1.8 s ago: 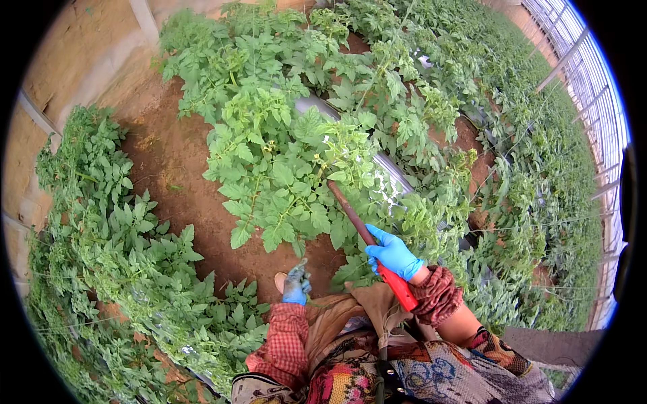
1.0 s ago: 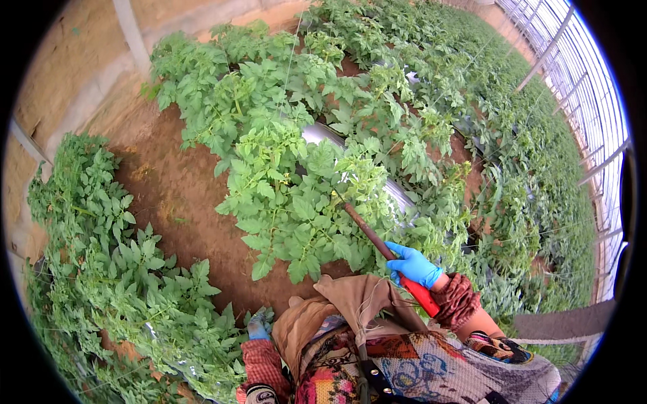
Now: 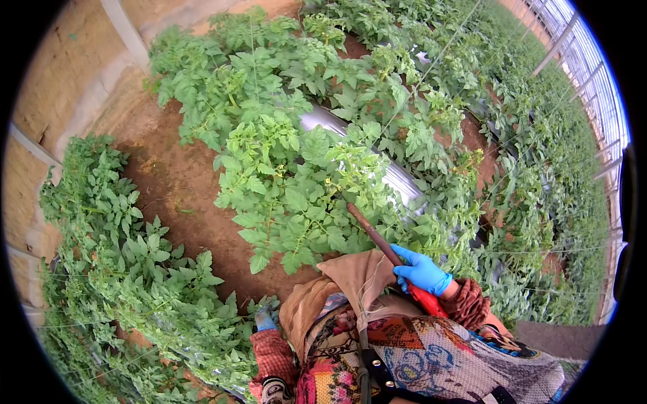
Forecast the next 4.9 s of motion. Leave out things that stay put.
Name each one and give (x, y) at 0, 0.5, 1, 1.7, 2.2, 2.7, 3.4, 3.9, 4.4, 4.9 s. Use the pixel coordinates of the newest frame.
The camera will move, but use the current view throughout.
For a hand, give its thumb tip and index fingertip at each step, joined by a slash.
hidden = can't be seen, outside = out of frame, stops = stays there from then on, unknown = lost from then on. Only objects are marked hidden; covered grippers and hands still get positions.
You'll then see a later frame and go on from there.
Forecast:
red-handled pollination wand: (394, 260) (338, 226) (316, 220) (319, 217) (333, 213) (295, 224) (215, 157) (215, 132) (204, 125) (191, 118)
left hand: (265, 302)/(270, 298) (251, 309)/(256, 309) (221, 299)/(226, 300) (226, 292)/(231, 290) (241, 294)/(246, 292) (214, 281)/(220, 279) (166, 267)/(171, 264) (177, 134)/(180, 131) (197, 106)/(207, 99) (190, 102)/(200, 92)
right hand: (397, 270)/(392, 248) (334, 228)/(329, 212) (314, 223)/(312, 206) (319, 220)/(317, 202) (332, 215)/(328, 197) (295, 234)/(291, 211) (206, 154)/(218, 144) (209, 130)/(219, 123) (200, 126)/(211, 120) (186, 123)/(199, 113)

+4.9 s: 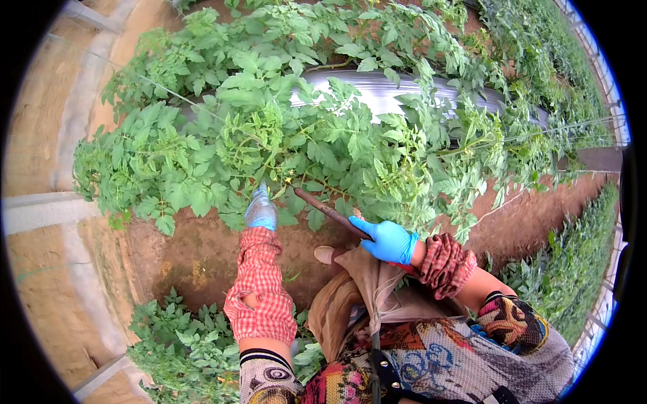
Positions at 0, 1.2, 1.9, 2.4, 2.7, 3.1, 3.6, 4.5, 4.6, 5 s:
red-handled pollination wand: (357, 231) (359, 229) (363, 223) (388, 215) (398, 204) (404, 190) (419, 194) (265, 304) (259, 303) (199, 235)
small green tomato shoot: hidden hidden hidden hidden hidden hidden hidden (243, 317) (239, 322) (237, 352)
left hand: (268, 204)/(261, 180) (269, 200)/(263, 175) (278, 198)/(271, 173) (293, 176)/(285, 164) (316, 140)/(318, 143) (286, 138)/(289, 139) (286, 135)/(291, 136) (245, 319)/(241, 315) (241, 326)/(237, 321) (224, 354)/(226, 348)
right hand: (366, 244)/(355, 216) (367, 243)/(357, 216) (370, 235)/(361, 209) (398, 231)/(388, 201) (409, 220)/(401, 195) (414, 205)/(405, 183) (435, 212)/(426, 188) (281, 325)/(264, 292) (271, 321)/(255, 289) (197, 243)/(196, 225)

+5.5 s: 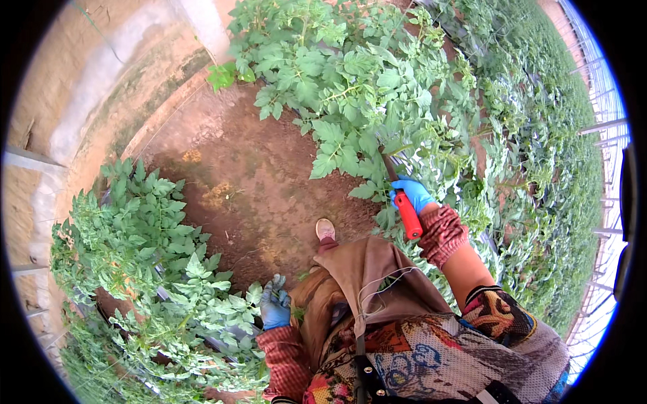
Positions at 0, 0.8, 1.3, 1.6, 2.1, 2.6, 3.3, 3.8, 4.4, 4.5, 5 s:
red-handled pollination wand: (397, 188) (370, 207) (358, 152) (360, 151) (377, 155) (379, 153) (359, 150) (265, 83) (256, 74) (257, 72) (261, 61)
small green tomato shoot: (295, 312) (222, 275) (205, 276) (201, 265) (215, 218) (220, 200) (185, 189) (141, 191) (136, 202) (136, 199) (142, 180)
left hand: (267, 286)/(273, 280) (207, 244)/(210, 235) (192, 248)/(196, 243) (189, 232)/(194, 227) (209, 179)/(215, 176) (217, 161)/(225, 157) (182, 154)/(193, 152) (139, 157)/(148, 152) (130, 173)/(138, 169) (131, 169)/(140, 165) (139, 151)/(149, 148)
right hand: (393, 184)/(391, 179) (364, 203)/(368, 188) (349, 148)/(360, 138) (352, 144)/(364, 132) (368, 140)/(374, 131) (373, 142)/(377, 133) (350, 150)/(362, 137) (255, 85)/(275, 69) (246, 73)/(267, 61) (247, 73)/(267, 60) (250, 62)/(271, 51)

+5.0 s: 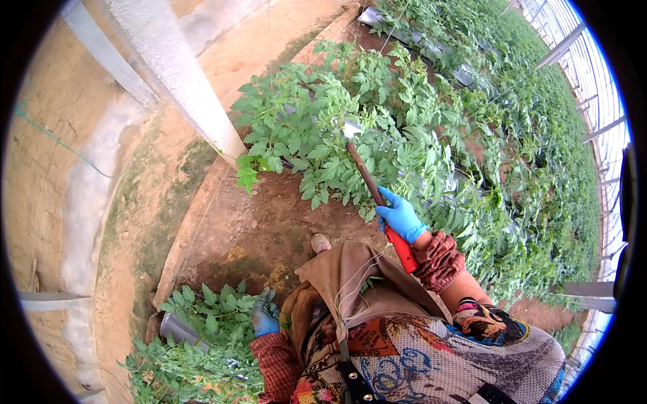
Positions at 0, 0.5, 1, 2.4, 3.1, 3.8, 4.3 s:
red-handled pollination wand: (381, 204) (388, 209) (359, 198) (286, 160) (257, 154) (248, 140) (228, 134)
small green tomato shoot: (283, 319) (287, 312) (293, 319) (220, 298) (157, 272) (111, 203) (100, 174)
left hand: (262, 298)/(266, 289) (266, 292)/(270, 284) (271, 299)/(272, 292) (199, 275)/(202, 269) (145, 251)/(149, 246) (99, 181)/(106, 175) (95, 155)/(103, 152)
right hand: (377, 210)/(379, 188) (385, 216)/(386, 193) (351, 199)/(351, 185) (280, 165)/(286, 149) (250, 154)/(257, 142) (239, 140)/(250, 130) (221, 132)/(235, 124)

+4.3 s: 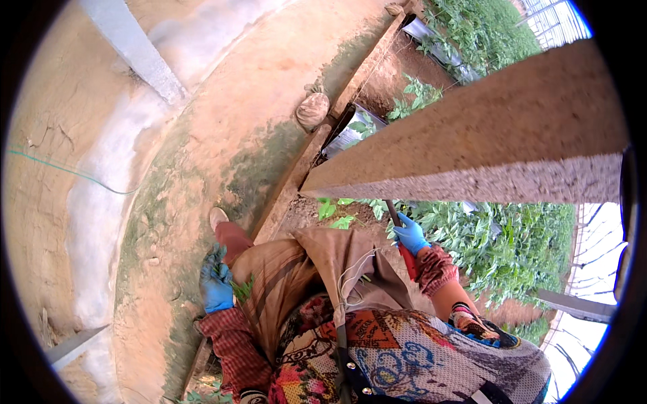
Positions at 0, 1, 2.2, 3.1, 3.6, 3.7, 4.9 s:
red-handled pollination wand: (399, 230) hidden (406, 57) (429, 58) (433, 58) (434, 58) (455, 52)
small green tomato shoot: (242, 289) (152, 56) outside outside outside outside hidden
left hand: (209, 258)/(216, 247) (168, 28)/(177, 29) outside outside outside outside outside
right hand: (395, 229)/(398, 215) (257, 212)/(269, 207) (407, 53)/(406, 59) (429, 55)/(427, 59) (434, 56)/(433, 60) (434, 56)/(433, 60) (455, 50)/(453, 53)

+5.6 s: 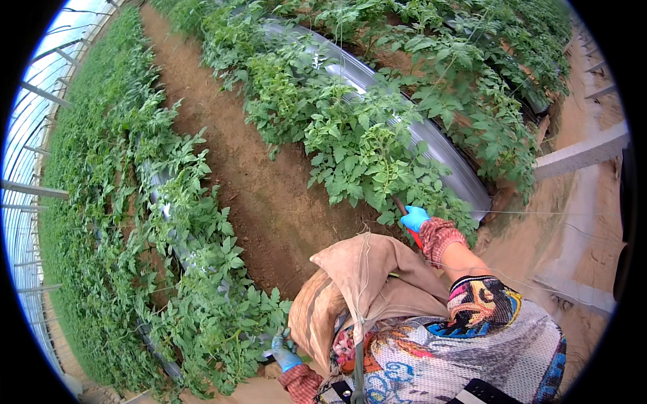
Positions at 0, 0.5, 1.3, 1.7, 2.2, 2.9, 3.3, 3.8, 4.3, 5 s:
red-handled pollination wand: (406, 215) (362, 213) (284, 124) (286, 110) (282, 95) (269, 79) (262, 71) (274, 66) (279, 63) (280, 60)
left hand: (278, 335)/(281, 329) (220, 258)/(226, 256) (198, 220)/(203, 218) (188, 180)/(194, 181) (186, 147)/(190, 148) (192, 101)/(196, 102) (201, 81)/(206, 83) (209, 79)/(214, 81) (211, 83)/(215, 85) (210, 85)/(214, 87)
right hand: (403, 219)/(404, 214) (360, 222)/(365, 209) (276, 132)/(284, 121) (281, 104)/(287, 103) (278, 95)/(283, 93) (265, 83)/(272, 79) (258, 85)/(267, 70) (273, 77)/(278, 65) (280, 73)/(283, 63) (282, 71)/(285, 60)

